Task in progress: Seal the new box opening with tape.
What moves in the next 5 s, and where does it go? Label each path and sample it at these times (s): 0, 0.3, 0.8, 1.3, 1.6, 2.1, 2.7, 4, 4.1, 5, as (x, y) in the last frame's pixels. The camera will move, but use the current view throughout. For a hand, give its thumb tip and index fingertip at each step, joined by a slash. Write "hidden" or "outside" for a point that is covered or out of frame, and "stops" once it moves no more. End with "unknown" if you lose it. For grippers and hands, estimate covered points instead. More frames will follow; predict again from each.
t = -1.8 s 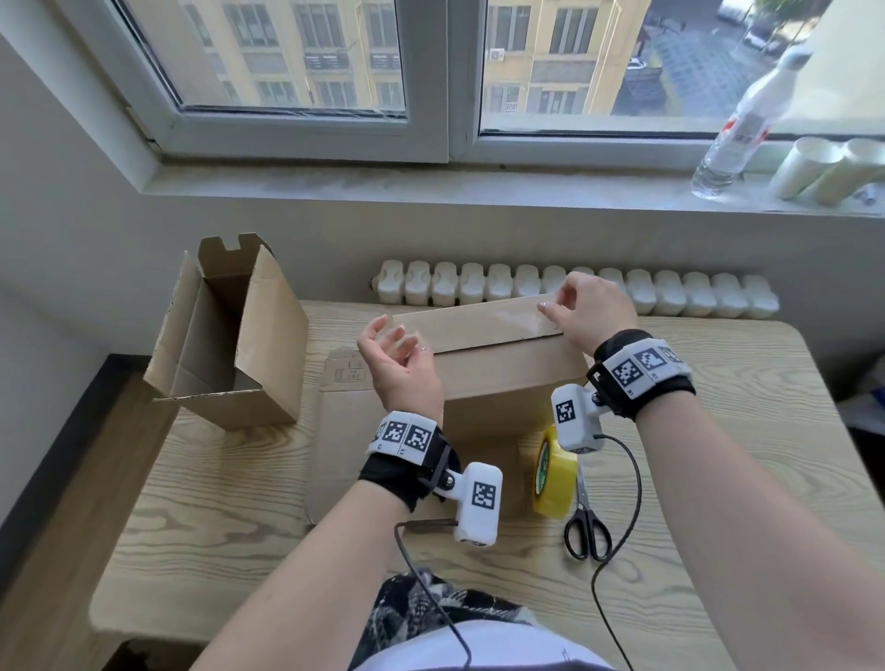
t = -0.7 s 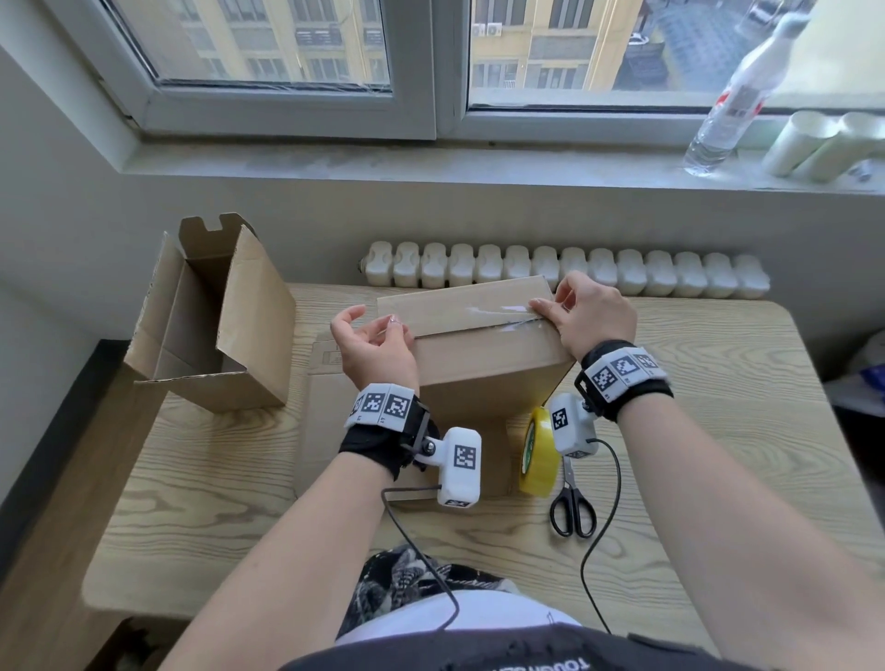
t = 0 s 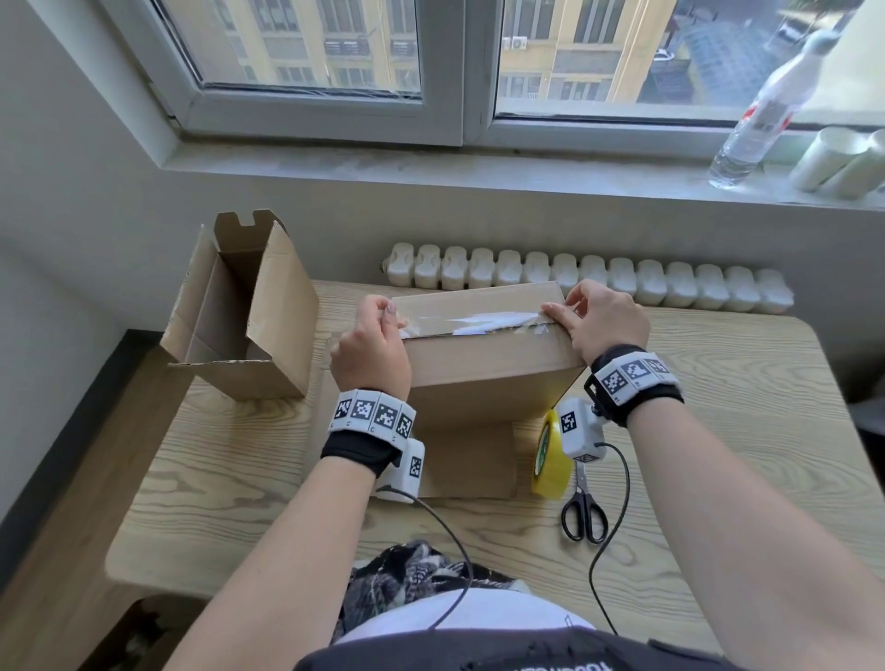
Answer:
strip of clear tape: (477, 324) (473, 323) (470, 328) (469, 328) (472, 328) (478, 330) (489, 328) (496, 322) (496, 322) (491, 332)
left hand: (385, 302)/(386, 309) (390, 318)/(388, 318) (371, 329)/(368, 320) (376, 338)/(377, 321) (389, 340)/(390, 335) (422, 321)/(391, 329) (418, 324)/(428, 284) (486, 314)/(454, 278) (488, 315)/(455, 279) (490, 322)/(436, 279)
right hand: (546, 300)/(570, 307) (545, 301)/(568, 309) (546, 302)/(569, 311) (543, 303)/(565, 314) (546, 301)/(567, 315) (543, 302)/(563, 318) (591, 302)/(586, 318) (578, 319)/(574, 331) (569, 322)/(566, 333) (521, 313)/(549, 296)

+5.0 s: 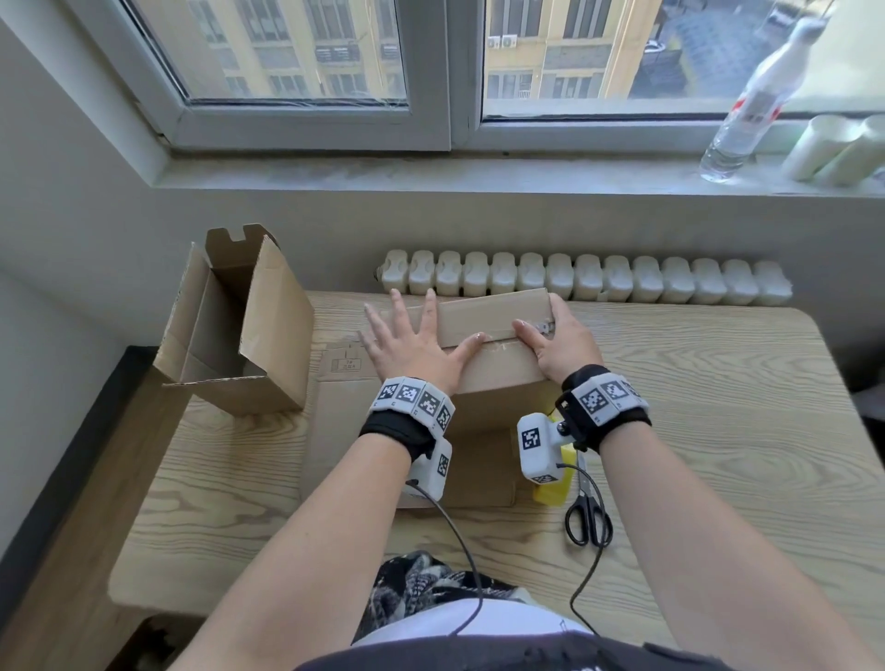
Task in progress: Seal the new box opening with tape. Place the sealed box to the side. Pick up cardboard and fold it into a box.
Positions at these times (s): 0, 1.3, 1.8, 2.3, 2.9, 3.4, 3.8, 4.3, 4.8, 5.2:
brown cardboard box with taped seam: (477, 360) (494, 329) (503, 264) (584, 291) (691, 305) (728, 301) (738, 294) stops
brown foldable cardboard box: (408, 432) (408, 432) (408, 432) (408, 432) (408, 432) (408, 432) (408, 432) (412, 421) (417, 384) (426, 365)
left hand: (482, 330)/(427, 288) (398, 290)/(400, 303) (411, 335)/(380, 258) (505, 338)/(491, 299) (638, 348)/(635, 310) (650, 338)/(627, 307) (471, 353)/(471, 348) (361, 440)/(329, 449) (375, 399)/(315, 401) (367, 348)/(379, 359)
right hand: (513, 319)/(542, 300) (561, 293)/(558, 299) (574, 282)/(597, 286) (631, 349)/(641, 330) (728, 353)/(756, 336) (691, 339)/(727, 334) (598, 328)/(612, 313) (482, 445)/(510, 434) (500, 413)/(519, 396) (501, 352)/(516, 336)

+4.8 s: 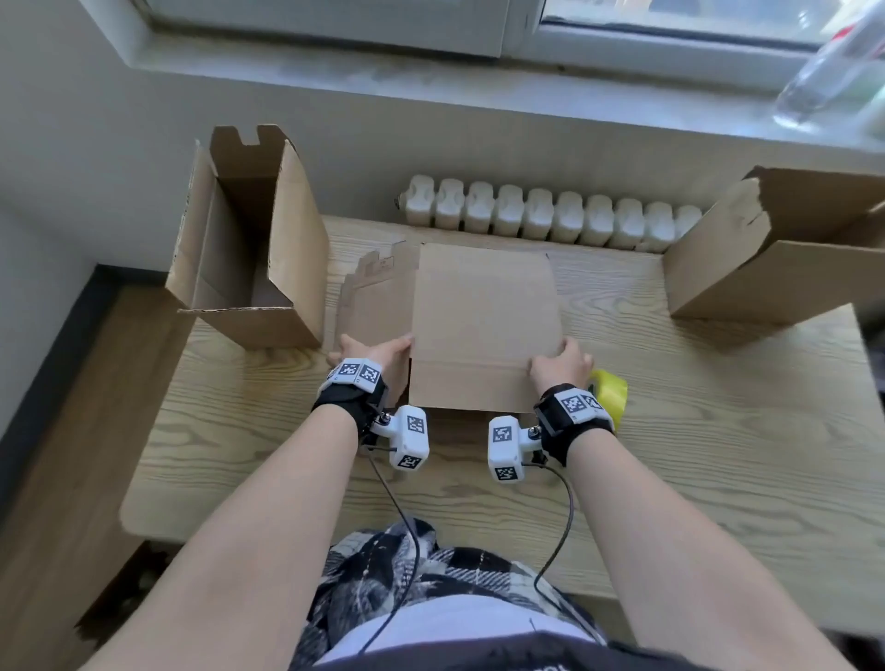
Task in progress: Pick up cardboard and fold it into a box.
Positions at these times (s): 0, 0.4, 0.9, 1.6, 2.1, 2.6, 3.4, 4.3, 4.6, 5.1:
brown foldable cardboard box: (454, 327) (475, 306) (492, 278) (519, 233) (513, 289) (510, 292) (502, 293) (500, 299) (505, 299) (528, 305)
left hand: (411, 340)/(340, 338) (415, 283)/(425, 297) (397, 225)/(407, 261) (402, 154)/(403, 156) (433, 222)/(444, 226) (447, 231)/(449, 233) (443, 263)/(438, 233) (467, 277)/(417, 210) (468, 276)/(440, 229) (509, 298)/(497, 254)
right hand: (542, 362)/(559, 345) (561, 297)/(575, 281) (583, 305)/(584, 273) (648, 195)/(658, 168) (633, 246)/(602, 250) (594, 278)/(575, 268) (559, 295)/(570, 271) (552, 292)/(557, 259) (548, 293)/(568, 256) (550, 306)/(559, 266)

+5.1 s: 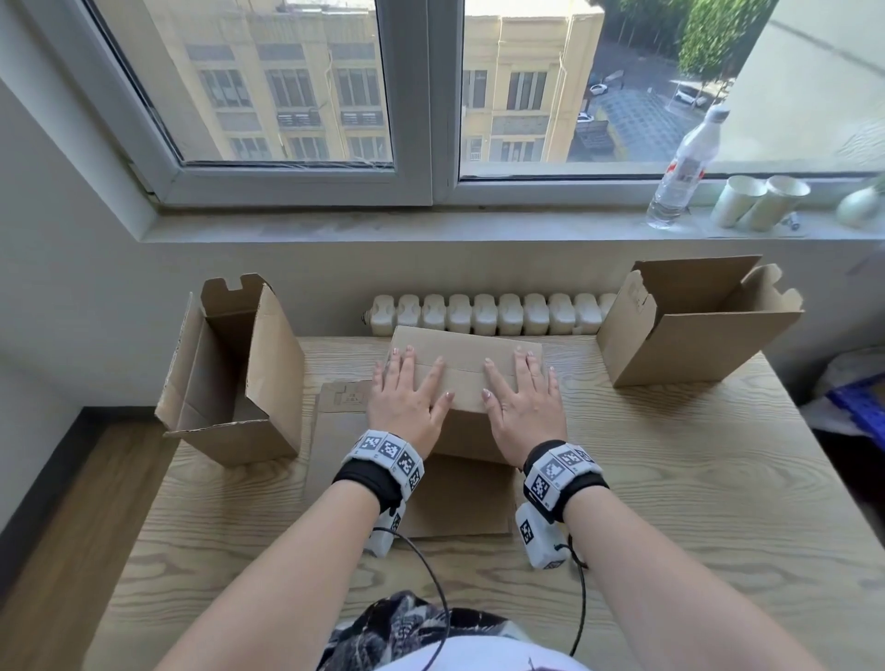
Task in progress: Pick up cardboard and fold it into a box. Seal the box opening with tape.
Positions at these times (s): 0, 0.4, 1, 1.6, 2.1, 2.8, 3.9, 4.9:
brown foldable cardboard box: (463, 390) (469, 402) (434, 407) (440, 409) (472, 401) (496, 428) stops
yellow packing tape roll: (551, 507) (551, 507) (551, 507) (557, 471) (605, 386) (670, 401) (595, 471) (599, 526)
left hand: (451, 387)/(439, 352) (463, 434)/(440, 378) (447, 446)/(405, 379) (454, 441)/(426, 378) (507, 402)/(478, 343) (500, 292)/(510, 310) (473, 342)/(486, 356) (499, 317)/(500, 369)
right hand: (487, 389)/(491, 356) (498, 406)/(511, 377) (467, 420)/(480, 387) (553, 462)/(579, 447) (580, 369)/(599, 348) (554, 341)/(551, 302) (534, 361)/(514, 349) (530, 358)/(506, 346)

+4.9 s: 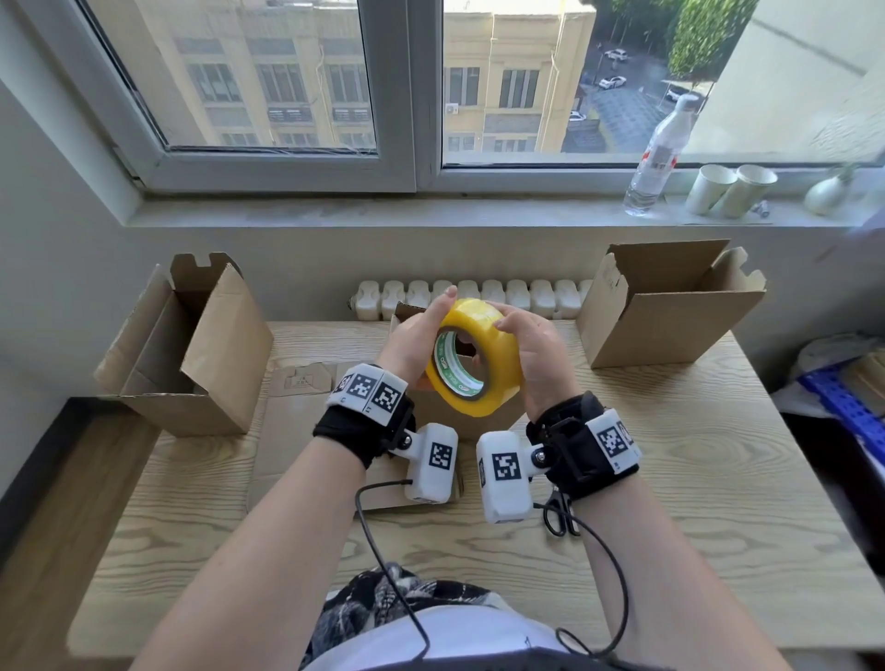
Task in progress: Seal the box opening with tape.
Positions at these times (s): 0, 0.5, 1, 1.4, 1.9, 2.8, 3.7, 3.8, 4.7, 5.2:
yellow packing tape roll: (473, 357) (476, 360) (464, 322) (470, 338) (456, 315) (448, 322) (461, 323) (460, 323) (461, 322) (460, 335)
left hand: (467, 284)/(471, 337) (457, 292)/(464, 353) (418, 300)/(448, 325) (435, 286)/(445, 315) (416, 291)/(454, 333) (410, 275)/(456, 315) (426, 266)/(458, 306) (417, 271)/(457, 307) (421, 270)/(439, 295) (441, 264)/(437, 317)
right hand: (497, 324)/(474, 312) (492, 320)/(475, 326) (493, 293)/(475, 281) (483, 315)/(463, 298) (482, 315)/(463, 263) (479, 322)/(461, 277) (495, 311)/(473, 271) (491, 312)/(471, 272) (486, 300)/(470, 284) (477, 313)/(460, 291)

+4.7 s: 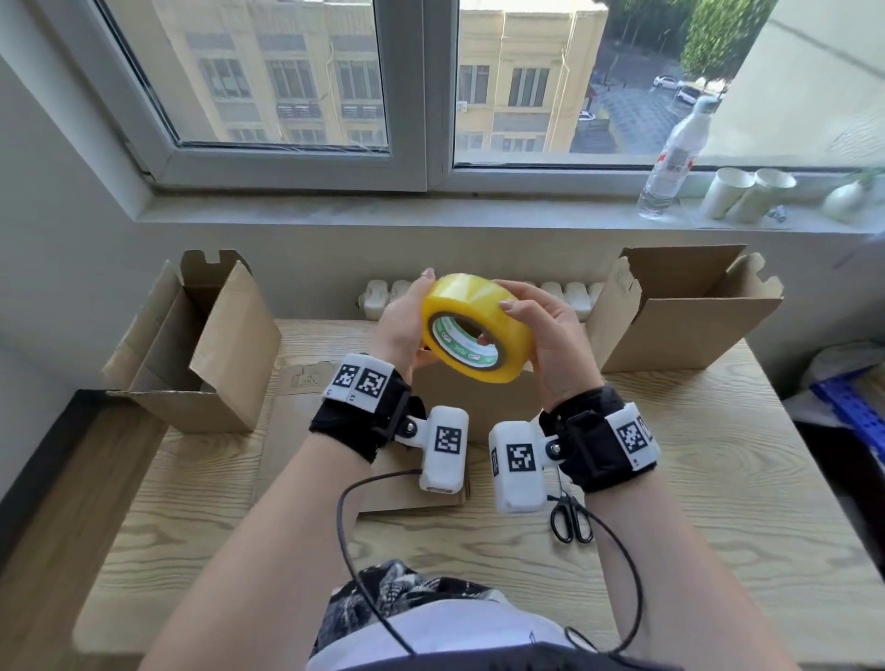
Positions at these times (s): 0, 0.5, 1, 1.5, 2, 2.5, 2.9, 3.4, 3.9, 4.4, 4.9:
yellow packing tape roll: (477, 328) (476, 340) (472, 349) (473, 354) (481, 365) (480, 365) (479, 347) (472, 353) (475, 353) (477, 358) (484, 360)
left hand: (435, 273)/(452, 298) (455, 267)/(450, 321) (447, 275)/(458, 312) (452, 265)/(460, 325) (475, 286)/(457, 334) (468, 286)/(461, 332) (434, 280)/(444, 312) (476, 273)/(464, 311) (462, 284)/(468, 317) (465, 286)/(470, 322) (462, 289)/(474, 325)
right hand: (501, 305)/(485, 288) (492, 318)/(475, 295) (485, 317)/(463, 298) (492, 323)/(459, 298) (484, 319)/(477, 319) (473, 328)/(466, 318) (509, 327)/(478, 302) (499, 329)/(464, 300) (485, 317)/(465, 308) (484, 317)/(470, 314) (498, 319)/(474, 312)

